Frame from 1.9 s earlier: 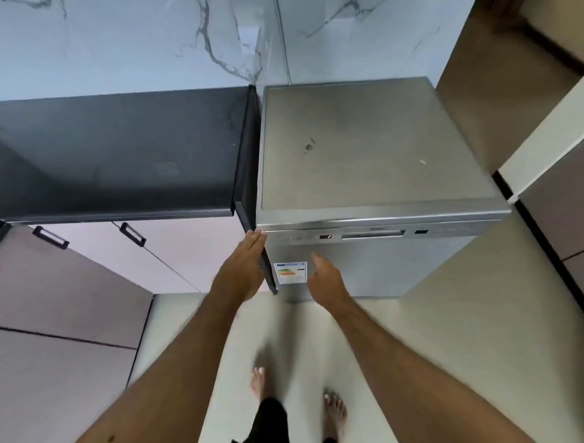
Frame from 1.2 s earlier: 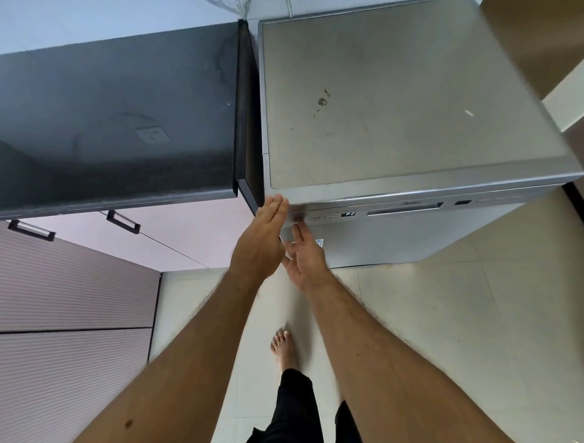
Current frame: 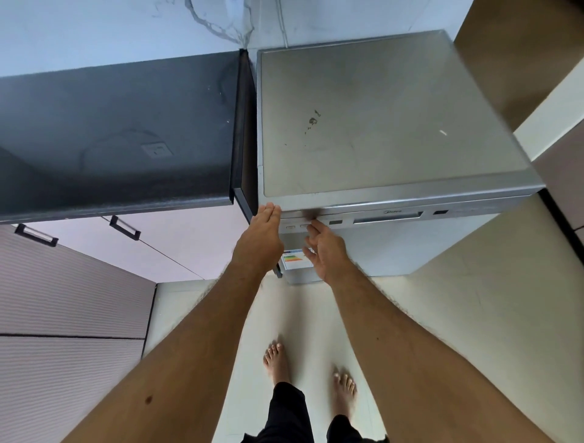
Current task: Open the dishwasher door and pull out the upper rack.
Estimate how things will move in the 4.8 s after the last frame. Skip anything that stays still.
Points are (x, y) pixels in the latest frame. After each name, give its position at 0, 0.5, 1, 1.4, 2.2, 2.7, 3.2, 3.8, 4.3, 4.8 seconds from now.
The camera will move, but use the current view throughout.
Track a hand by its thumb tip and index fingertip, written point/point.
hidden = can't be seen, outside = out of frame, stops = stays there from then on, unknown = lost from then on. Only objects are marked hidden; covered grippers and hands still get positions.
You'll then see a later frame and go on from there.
left hand: (273, 233)/(273, 200) (264, 186)/(264, 135) (269, 104)/(256, 48) (239, 13)/outside outside outside outside (286, 76)/(284, 51) (315, 121)/(305, 101) (357, 173)/(341, 154)
right hand: (309, 230)/(308, 222) (337, 194)/(328, 162) (333, 105)/(329, 65) (315, 6)/outside outside outside outside (344, 77)/(345, 39) (373, 119)/(364, 97) (402, 164)/(387, 148)

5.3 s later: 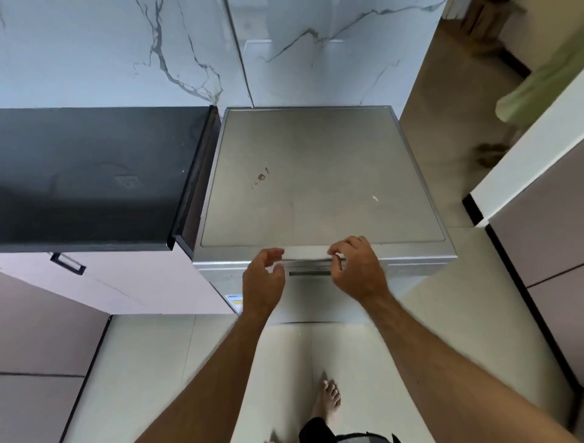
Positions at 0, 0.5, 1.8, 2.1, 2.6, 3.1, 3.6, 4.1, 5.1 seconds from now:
stainless steel dishwasher door: (315, 292) (315, 292) (321, 293) (320, 297) (314, 303) (319, 347) (318, 381) (318, 405) (314, 395)
left hand: (279, 265)/(282, 252) (294, 275)/(297, 274) (300, 270)/(306, 283) (303, 286)/(308, 314) (269, 297)/(274, 282) (279, 341)/(277, 324) (291, 417)/(288, 397) outside/(275, 428) outside
right hand: (339, 259)/(332, 254) (331, 279)/(331, 270) (340, 275)/(331, 281) (335, 285)/(338, 310) (328, 305)/(335, 273) (343, 350)/(342, 354) (336, 431)/(335, 417) outside outside

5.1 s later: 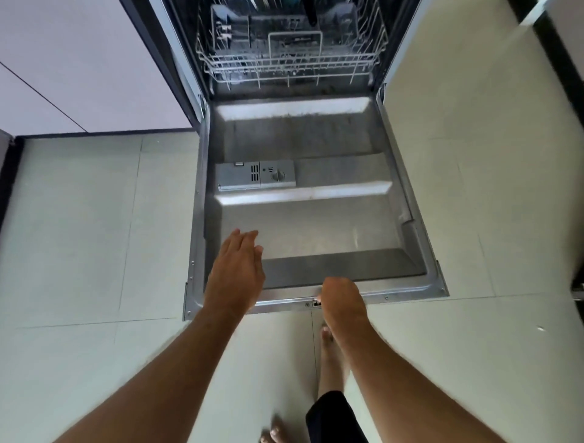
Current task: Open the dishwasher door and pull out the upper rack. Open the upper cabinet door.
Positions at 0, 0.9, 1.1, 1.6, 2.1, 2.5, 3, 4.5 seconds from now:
left hand: (260, 248)/(255, 234) (262, 273)/(257, 259) (268, 279)/(262, 265) (243, 235)/(241, 212) outside outside outside outside
right hand: (329, 292)/(329, 292) (329, 308)/(323, 297) (328, 309)/(324, 297) (299, 267)/(296, 248) outside outside outside outside

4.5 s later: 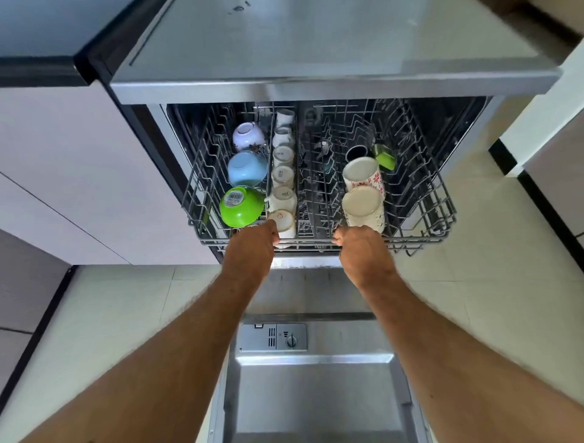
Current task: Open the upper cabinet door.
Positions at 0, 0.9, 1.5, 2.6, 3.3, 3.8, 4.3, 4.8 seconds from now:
grey wire upper dish rack: (315, 178) (326, 250) (327, 321) (341, 380) hidden hidden hidden hidden
left hand: (270, 233)/(274, 235) (264, 305)/(267, 309) (265, 369)/(270, 375) (265, 429)/(269, 432) outside/(103, 362) unknown
right hand: (352, 237)/(337, 228) (364, 317)/(346, 305) (367, 386)/(353, 365) outside/(363, 440) (298, 391)/(329, 397) unknown

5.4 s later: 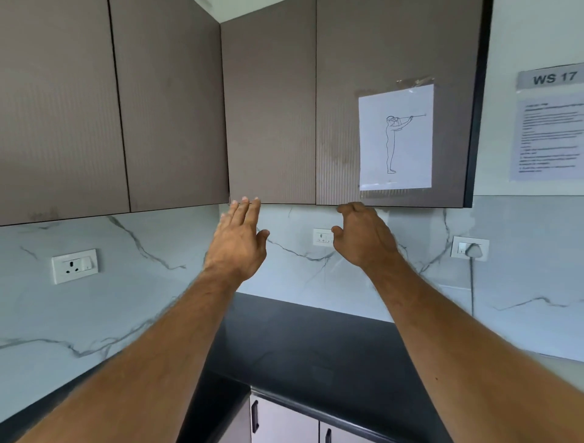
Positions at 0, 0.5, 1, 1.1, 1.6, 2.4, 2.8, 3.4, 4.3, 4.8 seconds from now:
brown cabinet door with paper drawing: (394, 102) (394, 102) (394, 102) (394, 102) (389, 132) (368, 129) (373, 116) (479, 81) (540, 96) (517, 172)
left hand: (264, 225)/(252, 194) (288, 216)/(290, 193) (297, 206)/(302, 185) (300, 207)/(306, 185) (309, 205)/(310, 185) (304, 216)/(307, 190) (334, 215)/(330, 184) (393, 236)/(399, 192) (457, 241)/(465, 197) (467, 286)/(471, 246)
right hand: (337, 228)/(342, 209) (345, 209)/(346, 190) (323, 203)/(324, 171) (319, 204)/(320, 173) (314, 206)/(317, 182) (316, 209)/(312, 191) (326, 217)/(324, 195) (479, 233)/(477, 190) outside outside

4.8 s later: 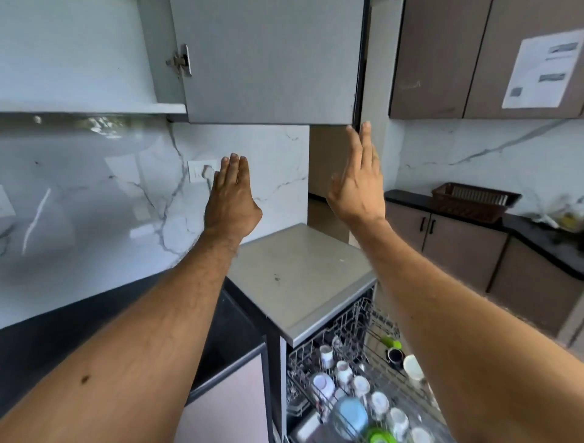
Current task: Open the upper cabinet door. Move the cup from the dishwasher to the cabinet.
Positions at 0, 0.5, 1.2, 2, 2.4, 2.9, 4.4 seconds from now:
white mug with red floral pattern: (414, 367) (414, 367) (414, 367) (414, 367) (414, 367) (414, 367) (419, 315)
cream patterned mug: hidden hidden hidden (438, 387) (438, 387) (438, 387) (479, 329)
left hand: (244, 198)/(237, 154) (294, 269)/(294, 233) (379, 351)/(383, 313) (417, 351)/(423, 322) (409, 356)/(417, 334) (416, 380)/(420, 348) (437, 332)/(412, 303)
right hand: (343, 183)/(351, 131) (375, 273)/(372, 236) (464, 367)/(454, 331) (471, 374)/(471, 352) (452, 390)/(453, 363) (445, 402)/(439, 369) (459, 337)/(483, 324)

